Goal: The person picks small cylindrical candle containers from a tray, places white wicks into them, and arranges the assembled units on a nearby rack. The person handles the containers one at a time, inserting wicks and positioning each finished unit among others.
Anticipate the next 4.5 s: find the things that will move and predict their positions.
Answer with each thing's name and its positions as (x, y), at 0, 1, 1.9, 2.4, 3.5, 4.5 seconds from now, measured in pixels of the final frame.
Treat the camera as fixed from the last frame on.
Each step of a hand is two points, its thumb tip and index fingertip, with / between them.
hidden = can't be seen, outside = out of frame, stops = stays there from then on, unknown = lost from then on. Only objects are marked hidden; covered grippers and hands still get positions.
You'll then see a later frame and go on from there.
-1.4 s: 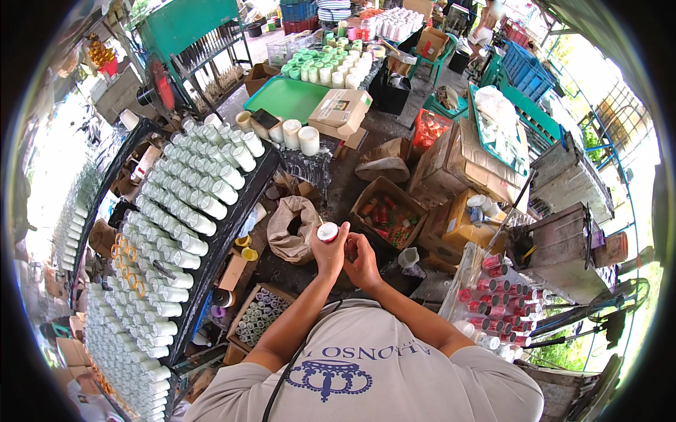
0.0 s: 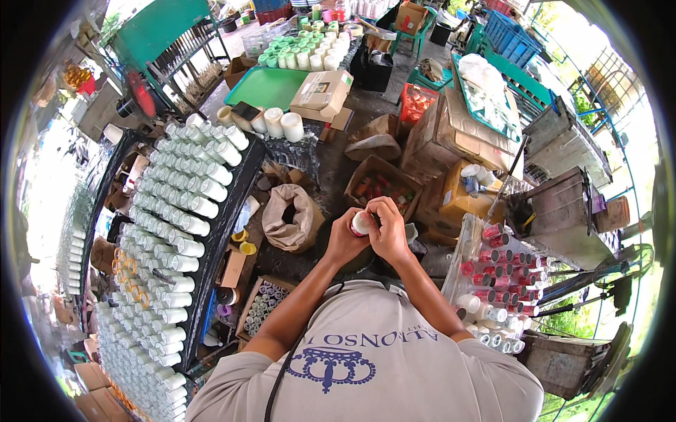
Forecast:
red tin can mold: (358, 226) (374, 224) (429, 274) (442, 297) (461, 280) (513, 238)
white molded candle: (362, 223) (391, 215) (473, 276) (467, 366) (457, 361) (458, 366)
left hand: (377, 231)/(368, 216) (389, 234)/(387, 215) (430, 286)/(441, 269) (442, 307)/(452, 292) (459, 289)/(471, 274) (512, 246)/(520, 234)
right hand: (362, 214)/(371, 212) (371, 223)/(381, 209) (461, 283)/(482, 276) (461, 371)/(477, 364) (451, 368)/(468, 364) (449, 393)/(452, 395)

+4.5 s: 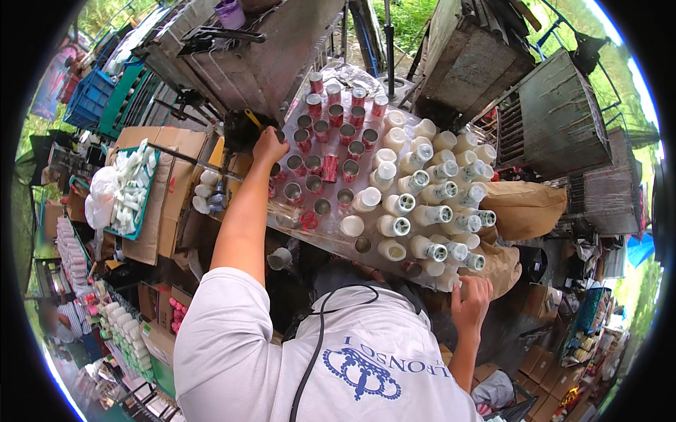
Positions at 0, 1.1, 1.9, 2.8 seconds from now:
red tin can mold with white wax: (379, 105) (377, 107) (381, 106) (359, 123)
left hand: (287, 144)/(273, 130) (302, 209)/(295, 200) (308, 225)/(304, 217) (316, 181)/(319, 166)
right hand: (458, 285)/(463, 281) (376, 111)/(383, 91) (379, 111)/(378, 99) (376, 134)/(375, 112)

